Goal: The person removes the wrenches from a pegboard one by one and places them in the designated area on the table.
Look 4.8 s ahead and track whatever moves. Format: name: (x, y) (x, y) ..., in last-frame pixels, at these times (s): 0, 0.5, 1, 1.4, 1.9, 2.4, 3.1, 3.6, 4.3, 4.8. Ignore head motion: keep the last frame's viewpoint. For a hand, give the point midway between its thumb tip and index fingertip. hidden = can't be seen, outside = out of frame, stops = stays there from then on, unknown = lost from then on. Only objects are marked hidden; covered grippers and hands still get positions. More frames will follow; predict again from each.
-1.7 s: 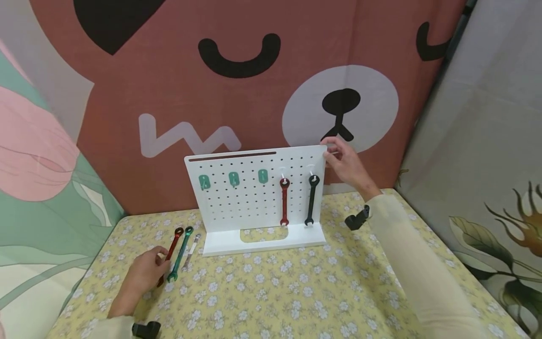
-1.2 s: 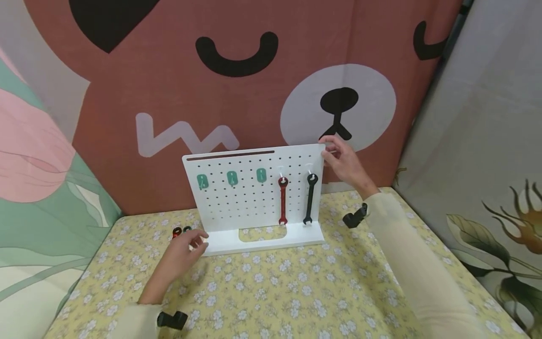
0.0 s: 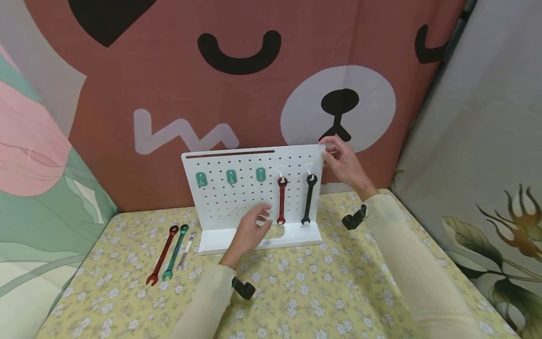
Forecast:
red combination wrench: (282, 201) (282, 201) (282, 200) (283, 202) (284, 207) (285, 209) (286, 208) (274, 213) (224, 233) (189, 238)
left hand: (274, 214) (281, 210) (288, 211) (287, 214) (289, 217) (291, 217) (292, 217) (280, 221) (229, 241) (194, 242)

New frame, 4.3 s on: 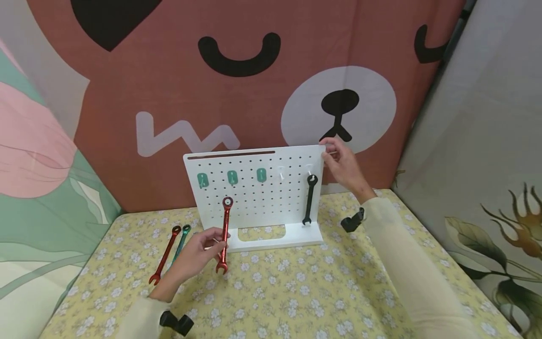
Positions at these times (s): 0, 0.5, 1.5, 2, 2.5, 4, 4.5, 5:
red combination wrench: (225, 234) (190, 238) (151, 255) stops
left hand: (230, 241) (196, 243) (154, 257) (154, 258) (153, 259) (222, 251) (278, 245) (302, 217)

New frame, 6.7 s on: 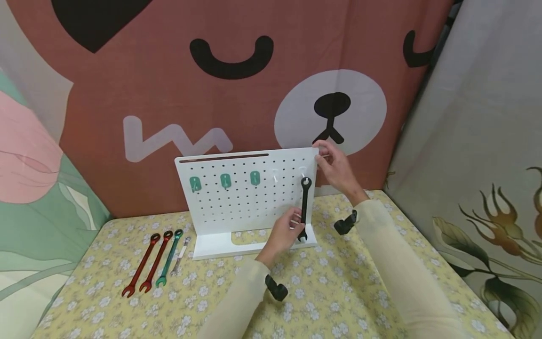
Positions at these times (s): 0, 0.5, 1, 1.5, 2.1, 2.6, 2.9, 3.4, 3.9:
black combination wrench: (304, 208) (305, 212) (304, 211) (307, 211) (303, 214) (287, 222) (268, 229) (235, 240) (188, 245)
left hand: (307, 220) (309, 223) (308, 222) (310, 221) (307, 224) (290, 233) (270, 239) (235, 251) (187, 253)

